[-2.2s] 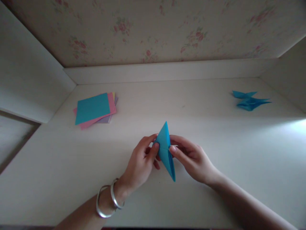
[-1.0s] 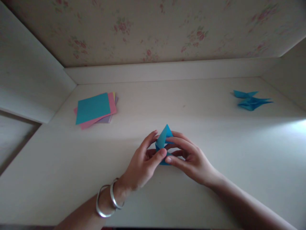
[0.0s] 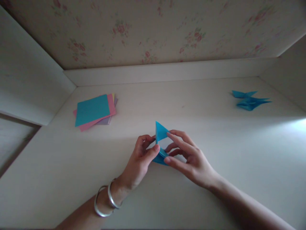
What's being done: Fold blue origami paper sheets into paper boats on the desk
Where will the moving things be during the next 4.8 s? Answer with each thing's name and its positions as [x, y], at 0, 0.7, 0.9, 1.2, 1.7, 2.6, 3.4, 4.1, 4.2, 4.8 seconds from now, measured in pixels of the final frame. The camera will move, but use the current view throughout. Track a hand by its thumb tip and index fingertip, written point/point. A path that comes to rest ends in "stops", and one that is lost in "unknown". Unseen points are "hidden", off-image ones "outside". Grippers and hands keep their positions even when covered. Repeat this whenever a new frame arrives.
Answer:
folded blue origami paper: [161, 148] [160, 145] [160, 147] [161, 150] [163, 154] [171, 159] [169, 159] [170, 159] [170, 160] [165, 159]
left hand: [158, 144]/[154, 141] [158, 142]/[156, 142] [158, 142]/[157, 144] [158, 144]/[159, 143] [162, 149]/[164, 144] [161, 144]/[164, 148] [162, 147]/[162, 147] [161, 148]/[162, 146] [161, 147]/[161, 146] [158, 143]/[161, 149]
right hand: [166, 158]/[164, 136] [170, 149]/[167, 152] [169, 152]/[165, 154] [168, 153]/[164, 155] [164, 156]/[169, 153] [179, 150]/[167, 149] [169, 145]/[166, 143] [170, 142]/[169, 142] [170, 142]/[170, 143] [169, 146]/[169, 152]

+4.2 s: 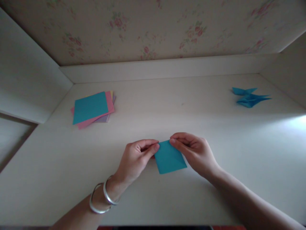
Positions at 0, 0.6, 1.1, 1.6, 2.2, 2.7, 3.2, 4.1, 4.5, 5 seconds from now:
folded blue origami paper: [170, 157] [165, 157] [168, 161] [166, 166] [160, 158] [167, 149] [164, 150] [164, 148] [162, 155] [162, 151]
left hand: [160, 145]/[161, 143] [158, 141]/[161, 147] [164, 151]/[165, 156] [162, 148]/[160, 158] [155, 141]/[156, 143] [158, 145]/[164, 155] [156, 140]/[160, 153] [157, 142]/[162, 153] [156, 143]/[155, 155] [155, 142]/[159, 148]
right hand: [170, 139]/[169, 141] [169, 143]/[169, 150] [166, 146]/[163, 148] [164, 151]/[161, 155] [166, 159]/[160, 152] [174, 136]/[176, 158] [173, 155]/[166, 151] [172, 151]/[166, 150] [172, 157]/[166, 137] [172, 155]/[165, 147]

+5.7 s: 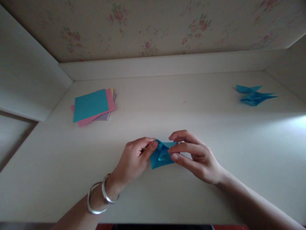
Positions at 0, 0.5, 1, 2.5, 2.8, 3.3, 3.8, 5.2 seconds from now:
folded blue origami paper: [163, 154] [161, 150] [161, 148] [163, 143] [164, 139] [164, 146] [166, 144] [170, 163]
left hand: [158, 142]/[159, 148] [155, 140]/[156, 141] [151, 138]/[153, 138] [157, 146]/[157, 135] [157, 148]/[157, 140] [157, 146]/[159, 141] [161, 155]/[165, 144] [170, 172]/[174, 163]
right hand: [173, 156]/[168, 155] [171, 154]/[167, 154] [169, 157]/[165, 145] [170, 163]/[171, 143] [174, 153]/[172, 138] [174, 154]/[168, 140] [175, 148]/[171, 139] [176, 165]/[168, 160]

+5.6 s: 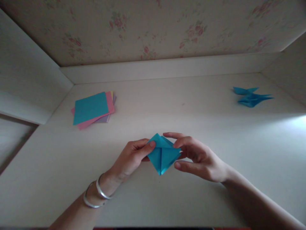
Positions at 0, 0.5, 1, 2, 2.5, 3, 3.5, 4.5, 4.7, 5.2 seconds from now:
folded blue origami paper: [162, 153] [163, 150] [163, 151] [164, 154] [166, 157] [168, 162] [166, 154] [166, 160] stops
left hand: [157, 143]/[160, 152] [159, 145]/[163, 148] [158, 144]/[162, 150] [163, 153]/[166, 149] [162, 165]/[171, 155] [162, 171]/[173, 164] [162, 154]/[162, 165] [163, 152]/[164, 147] [162, 154]/[162, 149] [161, 151]/[161, 150]
right hand: [177, 166]/[174, 151] [176, 150]/[170, 145] [181, 148]/[173, 151] [172, 152]/[174, 153] [174, 163]/[166, 154] [183, 173]/[170, 166] [173, 151]/[173, 158] [168, 151]/[173, 159] [167, 154]/[174, 158] [165, 153]/[168, 151]

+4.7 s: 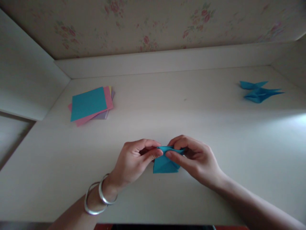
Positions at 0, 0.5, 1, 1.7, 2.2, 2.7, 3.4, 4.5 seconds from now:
folded blue origami paper: [166, 160] [167, 160] [168, 155] [170, 154] [171, 155] [171, 152] [169, 146] [164, 128]
left hand: [162, 152]/[162, 148] [161, 149]/[161, 148] [159, 146]/[157, 144] [160, 148]/[161, 142] [160, 146]/[162, 144] [158, 145]/[160, 141] [154, 143]/[154, 138] [151, 136]/[149, 130]
right hand: [167, 153]/[175, 157] [165, 151]/[168, 149] [171, 141]/[169, 141] [172, 139]/[169, 139] [171, 138]/[168, 129] [168, 143]/[165, 133] [165, 150]/[165, 143] [168, 142]/[168, 132]

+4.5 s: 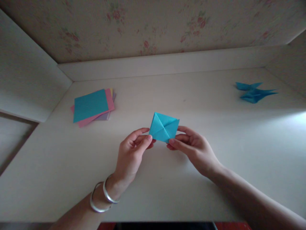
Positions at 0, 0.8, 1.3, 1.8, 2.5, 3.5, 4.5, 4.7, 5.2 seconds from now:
folded blue origami paper: [164, 128] [165, 143] [169, 145] [172, 157] [167, 141] [165, 148] [167, 156] [165, 156] [162, 151]
left hand: [152, 135]/[149, 130] [161, 146]/[159, 149] [161, 152]/[163, 143] [167, 168]/[175, 152] [161, 147]/[167, 142] [160, 148]/[164, 137] [166, 154]/[166, 146] [162, 147]/[163, 147] [160, 143]/[159, 142]
right hand: [169, 141]/[168, 131] [167, 147]/[170, 154] [174, 144]/[168, 142] [178, 169]/[170, 160] [172, 145]/[177, 150] [167, 147]/[166, 147] [166, 145]/[169, 147] [166, 146]/[169, 144] [170, 138]/[165, 139]

